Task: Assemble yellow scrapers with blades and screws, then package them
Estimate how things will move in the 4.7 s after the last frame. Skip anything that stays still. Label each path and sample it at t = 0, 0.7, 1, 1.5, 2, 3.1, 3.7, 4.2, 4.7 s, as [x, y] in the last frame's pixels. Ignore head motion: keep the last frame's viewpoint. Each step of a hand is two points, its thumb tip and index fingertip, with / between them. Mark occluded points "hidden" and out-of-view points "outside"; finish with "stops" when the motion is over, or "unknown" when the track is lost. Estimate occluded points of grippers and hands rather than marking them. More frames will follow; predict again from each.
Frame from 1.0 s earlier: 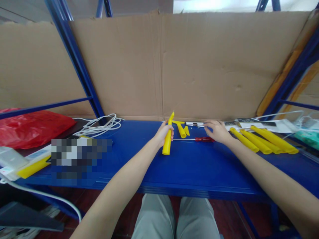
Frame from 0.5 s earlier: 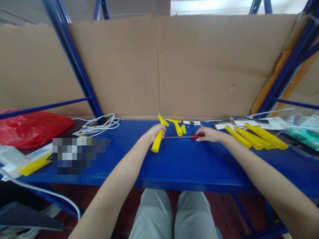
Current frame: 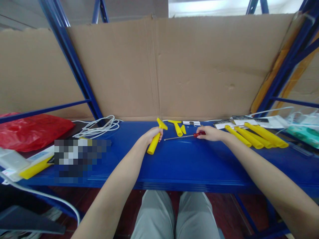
red-handled screwdriver: [186, 136] [191, 129] [190, 129] [190, 129] [190, 129] [190, 129] [189, 127] [190, 126] [189, 129]
right hand: [198, 136]/[197, 136] [200, 131]/[201, 132] [200, 131]/[200, 132] [199, 131]/[200, 132] [199, 131]/[200, 132] [199, 131]/[200, 132] [199, 128]/[200, 127] [199, 128]/[201, 125] [197, 130]/[199, 127]

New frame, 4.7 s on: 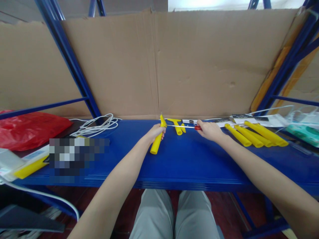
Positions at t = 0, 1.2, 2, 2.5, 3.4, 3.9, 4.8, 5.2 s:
right hand: [197, 128]/[198, 126] [195, 131]/[199, 128] [195, 132]/[199, 133] [195, 130]/[199, 132] [195, 133]/[199, 130] [194, 131]/[198, 133] [194, 134]/[198, 134] [194, 136]/[199, 134]

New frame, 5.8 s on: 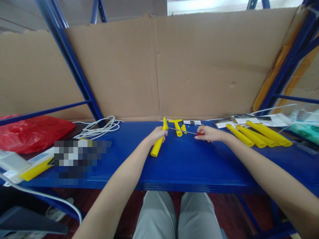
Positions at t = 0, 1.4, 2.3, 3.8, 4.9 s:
yellow T-shaped scraper: [160, 137] [160, 138] [162, 138] [170, 143] [172, 141]
left hand: [166, 135]/[167, 132] [166, 135]/[167, 133] [169, 135]/[170, 132] [179, 141]/[181, 136] [180, 138]/[182, 135]
right hand: [193, 138]/[198, 136] [199, 134]/[202, 134] [195, 140]/[195, 137] [185, 132]/[185, 132] [187, 131]/[187, 132]

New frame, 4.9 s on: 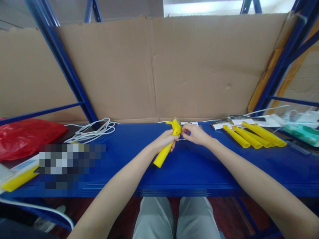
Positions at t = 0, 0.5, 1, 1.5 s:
right hand: [184, 133]/[184, 134] [187, 133]/[187, 134] [197, 130]/[196, 132] [195, 128]/[194, 128]

